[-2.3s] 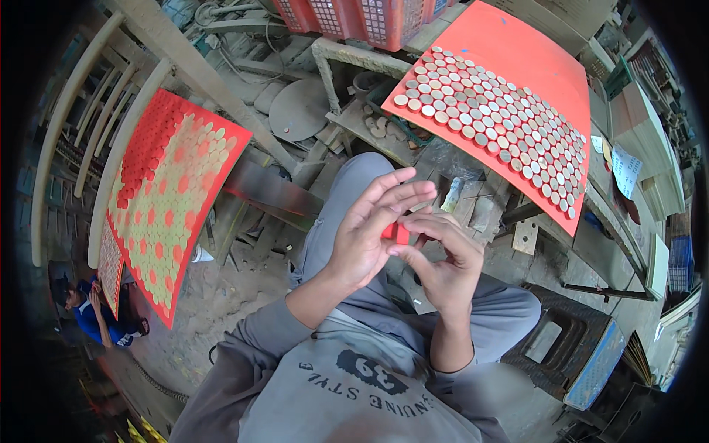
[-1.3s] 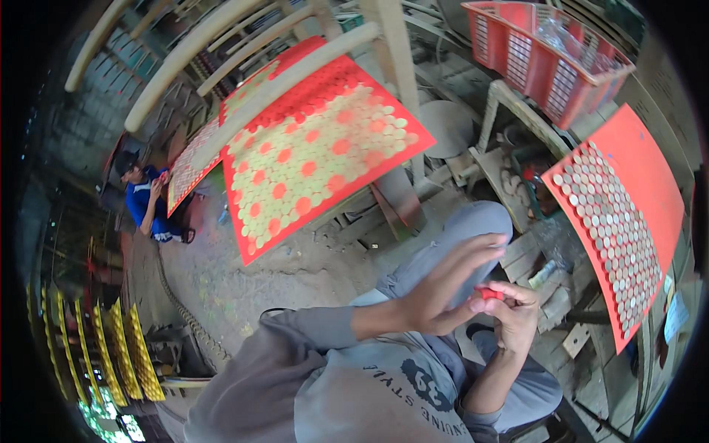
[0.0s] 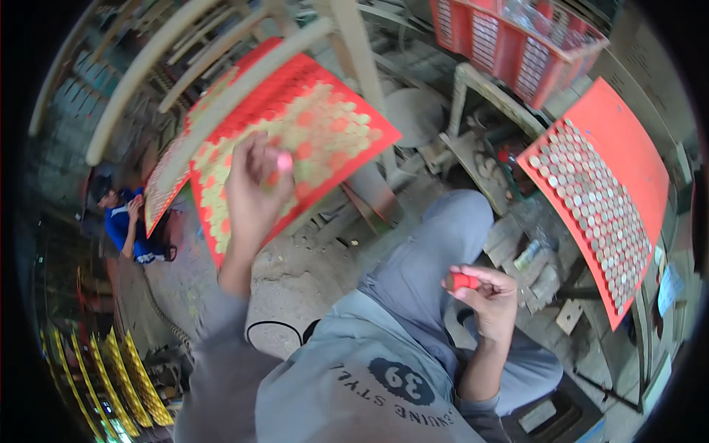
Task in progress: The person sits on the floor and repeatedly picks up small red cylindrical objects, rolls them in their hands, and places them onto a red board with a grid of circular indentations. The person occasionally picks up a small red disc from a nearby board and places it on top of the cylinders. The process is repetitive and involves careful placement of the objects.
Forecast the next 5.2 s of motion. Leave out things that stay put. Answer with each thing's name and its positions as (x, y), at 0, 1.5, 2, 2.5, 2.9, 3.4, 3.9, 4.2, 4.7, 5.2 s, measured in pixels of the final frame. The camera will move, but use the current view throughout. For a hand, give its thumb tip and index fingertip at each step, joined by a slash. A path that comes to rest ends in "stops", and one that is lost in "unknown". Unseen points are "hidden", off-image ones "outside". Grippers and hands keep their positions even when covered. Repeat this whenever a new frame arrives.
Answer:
stack of red wooden discs: (463, 281) (447, 290) (449, 287) (442, 286) (442, 290) (452, 291) (447, 291) (449, 288) (456, 284) (456, 285)
left hand: (291, 171)/(266, 141) (278, 138)/(277, 131) (275, 135)/(271, 124) (415, 286)/(434, 239) (416, 293)/(440, 246) (350, 210)/(352, 184) (274, 114)/(270, 106) (277, 107)/(268, 104) (273, 115)/(273, 104) (262, 122)/(268, 110)
right hand: (452, 295)/(459, 269) (435, 301)/(437, 279) (438, 297)/(440, 277) (433, 293)/(441, 275) (427, 296)/(431, 272) (438, 297)/(440, 280) (433, 297)/(436, 282) (436, 294)/(437, 279) (443, 290)/(445, 275) (445, 291)/(447, 276)

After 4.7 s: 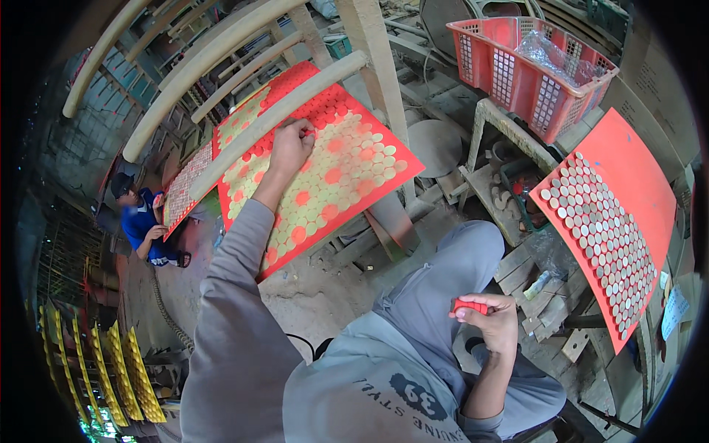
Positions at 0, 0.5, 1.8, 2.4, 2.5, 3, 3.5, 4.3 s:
stack of red wooden discs: (470, 307) (470, 308) (479, 317) (478, 310) (478, 310) (483, 308) (488, 309) (498, 317)
red wooden disc: hidden hidden hidden hidden hidden (329, 131) (463, 296) hidden
left hand: (310, 137)/(311, 126) (301, 143)/(306, 132) (452, 320)/(467, 277) (322, 130)/(322, 116) (323, 130)/(323, 116) (331, 138)/(330, 126) (455, 307)/(472, 266) (473, 318)/(490, 280)
right hand: (458, 312)/(460, 298) (459, 313)/(462, 299) (458, 320)/(467, 302) (460, 317)/(464, 300) (460, 317)/(464, 300) (465, 313)/(470, 297) (469, 311)/(477, 295) (476, 318)/(490, 302)

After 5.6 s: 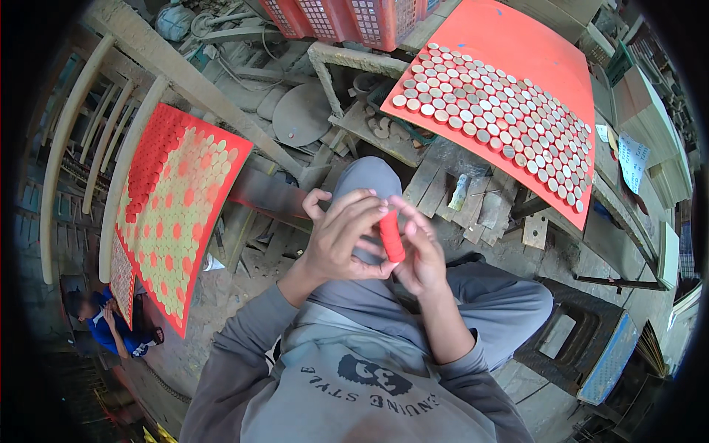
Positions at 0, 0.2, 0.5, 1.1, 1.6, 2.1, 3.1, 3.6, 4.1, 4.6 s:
stack of red wooden discs: (391, 236) (389, 240) (389, 233) (395, 222) (372, 240) (376, 249) (418, 250) (568, 114) (524, 75) (519, 57)
left hand: (396, 259)/(382, 208) (389, 270)/(371, 199) (382, 263)/(363, 196) (368, 234)/(370, 215) (351, 245)/(355, 225) (360, 248)/(364, 229) (408, 242)/(420, 224) (453, 282)/(480, 280) (450, 268)/(464, 260) (452, 268)/(467, 259)
right hand: (402, 231)/(389, 201) (390, 246)/(395, 204) (391, 238)/(397, 201) (396, 231)/(415, 220) (389, 251)/(397, 240) (385, 263)/(381, 241) (413, 260)/(416, 242) (559, 126)/(554, 112) (531, 84)/(519, 78) (522, 69)/(512, 60)

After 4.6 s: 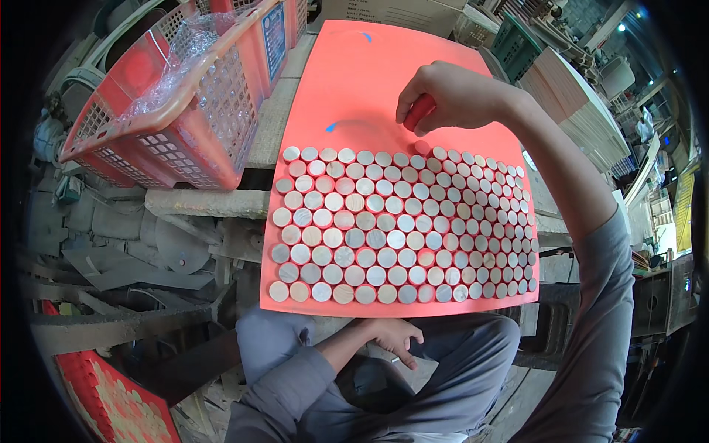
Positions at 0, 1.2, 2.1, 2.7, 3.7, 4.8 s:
stack of red wooden discs: (419, 112) (414, 129) (391, 123) (375, 128) (342, 133) hidden
right hand: (426, 129)/(409, 120) (421, 146)/(405, 141) (404, 135)/(389, 131) (387, 139)/(369, 133) (347, 135)/(338, 132) (356, 107)/(372, 112)

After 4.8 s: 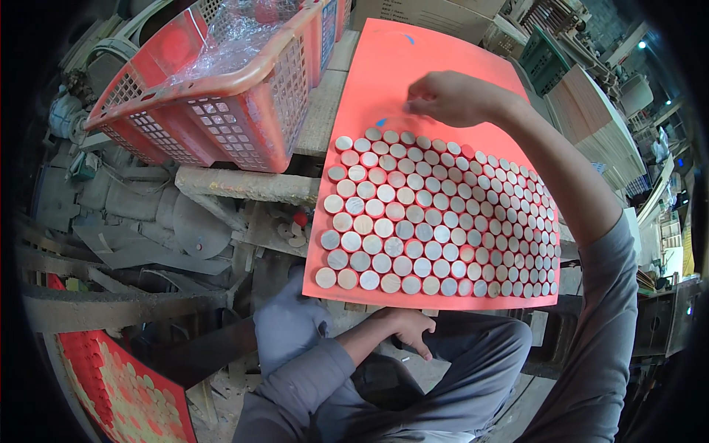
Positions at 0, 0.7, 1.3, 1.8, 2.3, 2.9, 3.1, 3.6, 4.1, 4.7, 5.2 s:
left hand: (425, 363)/(429, 329) (429, 360)/(428, 327) (428, 358)/(428, 326) (428, 357)/(428, 325) (423, 352)/(421, 320) (425, 350)/(424, 320) (426, 351)/(425, 319) (425, 351)/(423, 320) (426, 343)/(422, 314) outside (106, 401)/(91, 392)
right hand: (406, 105)/(417, 111) (418, 106)/(444, 139) (378, 103)/(403, 128) (345, 110)/(367, 117) (333, 122)/(332, 127) (345, 140)/(346, 151) (340, 157)/(336, 169) (340, 163)/(330, 176) (494, 289)/(455, 290) (407, 336)/(401, 333) (397, 342)/(394, 336)

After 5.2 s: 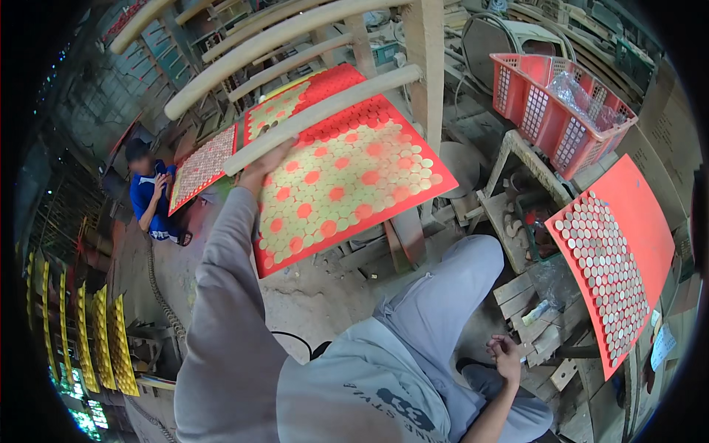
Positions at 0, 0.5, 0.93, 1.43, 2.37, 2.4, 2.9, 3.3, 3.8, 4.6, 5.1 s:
left hand: (298, 141)/(284, 128) (297, 146)/(286, 124) (298, 147)/(288, 124) (274, 156)/(271, 145) (266, 166)/(263, 158) (265, 166)/(262, 158) (277, 167)/(271, 154) (277, 154)/(268, 149) (278, 152)/(267, 145) (273, 155)/(264, 140) (283, 177)/(278, 157)

